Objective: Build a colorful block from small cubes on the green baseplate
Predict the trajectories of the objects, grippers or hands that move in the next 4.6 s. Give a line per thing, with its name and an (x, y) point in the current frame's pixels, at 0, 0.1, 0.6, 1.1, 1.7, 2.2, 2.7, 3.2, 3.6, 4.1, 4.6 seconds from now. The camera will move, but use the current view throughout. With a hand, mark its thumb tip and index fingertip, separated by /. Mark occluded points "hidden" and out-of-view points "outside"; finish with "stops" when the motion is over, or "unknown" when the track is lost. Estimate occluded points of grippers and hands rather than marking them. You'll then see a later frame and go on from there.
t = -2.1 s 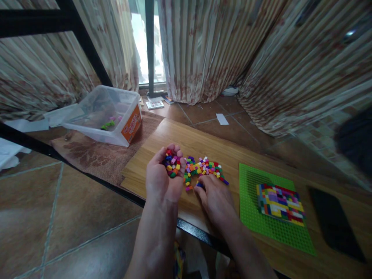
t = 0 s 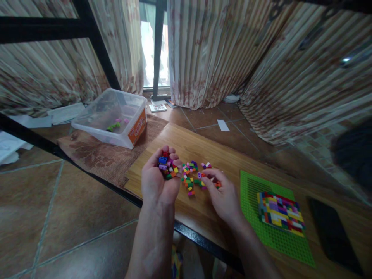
handful of small colorful cubes: (167, 165) (170, 166) (206, 182) (239, 197) (259, 206) (247, 194) (255, 196) (255, 197) (257, 198) (260, 202) (292, 227)
strip of joined colorful cubes: (202, 176) (208, 175) (235, 172) (248, 175) (262, 187) (253, 178) (261, 180) (260, 180) (262, 181) (266, 186) (297, 205)
small blue brick: (163, 160) (166, 162) (205, 176) hidden hidden hidden hidden hidden hidden hidden hidden
small pink cube: hidden hidden hidden hidden (284, 200) (348, 239) (303, 223) (297, 223) (297, 222) (293, 221) hidden
left hand: (164, 151)/(166, 149) (169, 152)/(171, 150) (210, 165)/(214, 167) (252, 179)/(247, 187) (273, 189)/(264, 193) (255, 180)/(261, 184) (265, 184)/(265, 185) (264, 184)/(266, 187) (269, 186)/(267, 187) (274, 190)/(271, 193) (317, 218)/(299, 217)
right hand: (204, 177)/(202, 175) (211, 175)/(209, 171) (247, 175)/(247, 166) (262, 181)/(255, 186) (289, 196)/(281, 201) (352, 239)/(340, 232) (307, 230)/(300, 227) (302, 228)/(290, 223) (302, 228)/(291, 222) (299, 225)/(289, 223) (311, 223)/(304, 214)

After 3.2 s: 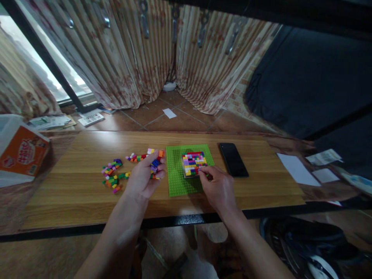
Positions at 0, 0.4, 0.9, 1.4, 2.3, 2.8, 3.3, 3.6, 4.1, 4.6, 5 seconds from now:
handful of small colorful cubes: (156, 167) (157, 168) (160, 170) (177, 177) (179, 176) (171, 173) (172, 175) (172, 175) (171, 175) (171, 175) (176, 176)
strip of joined colorful cubes: (155, 153) (156, 153) (161, 155) (179, 159) (179, 161) (171, 159) (173, 160) (173, 160) (172, 160) (172, 160) (177, 162)
small orange cube: hidden hidden hidden hidden (188, 163) (205, 170) (201, 169) stops
left hand: (161, 154)/(161, 156) (163, 154)/(162, 155) (167, 155)/(167, 158) (185, 161)/(184, 166) (186, 160)/(183, 167) (179, 158)/(176, 163) (181, 159)/(178, 163) (180, 159)/(178, 164) (181, 160)/(178, 164) (181, 160)/(178, 165) (186, 161)/(182, 168)
right hand: (202, 171)/(197, 172) (201, 171)/(196, 171) (200, 170)/(196, 172) (187, 167)/(188, 162) (190, 165)/(189, 160) (205, 171)/(202, 168) (203, 168)/(203, 170) (201, 168)/(202, 170) stops

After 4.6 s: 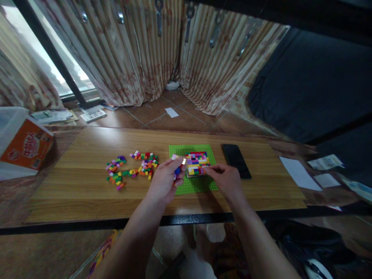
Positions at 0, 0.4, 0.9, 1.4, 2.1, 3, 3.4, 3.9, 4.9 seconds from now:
handful of small colorful cubes: (177, 174) (182, 175) (190, 178) (190, 181) (179, 175) (179, 176) (178, 175) (179, 176) (185, 180)
strip of joined colorful cubes: (178, 159) (183, 161) (193, 162) (192, 165) (182, 161) (182, 162) (181, 161) (183, 163) (193, 163)
left hand: (187, 159)/(184, 164) (193, 161)/(187, 167) (200, 163)/(196, 169) (201, 165)/(195, 173) (190, 162)/(184, 166) (190, 162)/(184, 168) (188, 161)/(184, 166) (187, 160)/(183, 166) (196, 162)/(194, 172)
right hand: (205, 168)/(206, 171) (204, 168)/(207, 172) (198, 166)/(199, 166) (197, 170)/(199, 167) (217, 167)/(217, 165) (208, 170)/(209, 172) (209, 165)/(211, 168) (206, 166)/(210, 171) (197, 167)/(196, 164)

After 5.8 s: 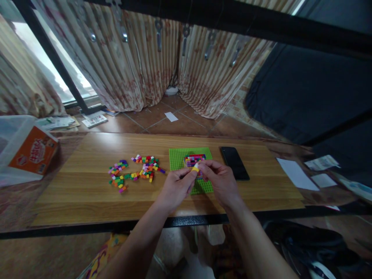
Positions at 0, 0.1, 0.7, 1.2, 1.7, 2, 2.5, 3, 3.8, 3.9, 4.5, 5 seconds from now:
handful of small colorful cubes: hidden hidden hidden (181, 180) (182, 181) (182, 181) (184, 183) (186, 184) (192, 188) (188, 183) (184, 183) (184, 183)
strip of joined colorful cubes: (196, 168) (195, 167) (195, 166) (187, 164) (188, 164) (188, 164) (189, 164) (194, 168) (202, 173) (197, 170) (192, 168) (192, 168)
left hand: (199, 171)/(194, 185) (197, 168)/(193, 181) (197, 167)/(192, 180) (191, 164)/(186, 175) (191, 164)/(187, 175) (191, 162)/(187, 175) (191, 164)/(187, 175) (197, 168)/(192, 178) (203, 173)/(197, 184) (199, 169)/(194, 181) (194, 167)/(189, 178) (194, 167)/(189, 178)
right hand: (199, 165)/(197, 167) (198, 165)/(198, 167) (198, 167)/(199, 174) (217, 164)/(216, 170) (211, 169)/(210, 173) (208, 170)/(209, 173) (209, 168)/(210, 174) (209, 166)/(210, 169) (209, 169)/(208, 174) (214, 168)/(214, 171) (209, 171)/(212, 175) (208, 172)/(212, 176)

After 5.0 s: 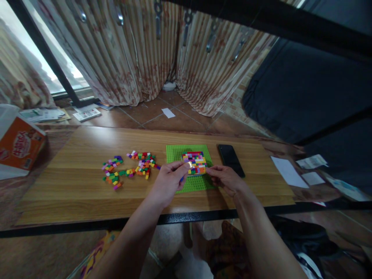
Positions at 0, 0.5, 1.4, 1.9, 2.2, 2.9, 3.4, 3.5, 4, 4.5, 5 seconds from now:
handful of small colorful cubes: (181, 180) (182, 179) (174, 174) (170, 171) (165, 168) (166, 169) (168, 171) (168, 172) (171, 173) (162, 167) (162, 168)
strip of joined colorful cubes: (189, 165) (190, 164) (191, 166) (176, 158) (170, 156) (171, 157) (174, 157) (174, 158) (177, 159) (168, 157) (167, 157)
small yellow cube: hidden hidden (192, 166) (191, 149) (183, 152) stops
left hand: (192, 164)/(187, 175) (194, 165)/(188, 175) (194, 165)/(190, 178) (177, 155)/(177, 163) (172, 152)/(172, 160) (172, 153)/(174, 158) (176, 156)/(175, 164) (178, 156)/(177, 164) (180, 156)/(178, 169) (168, 151)/(170, 160) (168, 150)/(169, 161)
right hand: (205, 169)/(209, 173) (214, 161)/(218, 169) (193, 163)/(193, 170) (194, 150)/(192, 153) (186, 151)/(184, 155) (185, 151)/(183, 156) (177, 159)/(171, 155) (177, 160)/(173, 157) (179, 160)/(178, 161) (188, 154)/(186, 155) (185, 154)/(184, 154)

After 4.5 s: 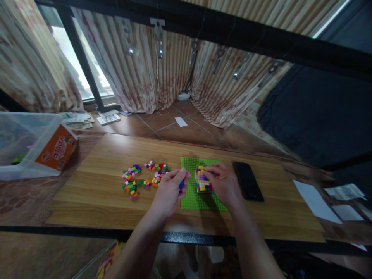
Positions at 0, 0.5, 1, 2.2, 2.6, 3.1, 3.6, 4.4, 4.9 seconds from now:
left hand: (190, 169)/(189, 177) (189, 168)/(189, 178) (189, 169)/(189, 178) (192, 171)/(193, 179) (189, 170)/(191, 176) (189, 170)/(190, 175) (185, 167)/(189, 174) (183, 164)/(191, 174) (189, 169)/(189, 179)
right hand: (205, 171)/(202, 172) (201, 169)/(200, 169) (200, 169)/(199, 168) (201, 171)/(198, 173) (206, 169)/(203, 172) (203, 169)/(204, 173) (205, 165)/(204, 168) (206, 165)/(202, 166) (190, 181)/(186, 180)

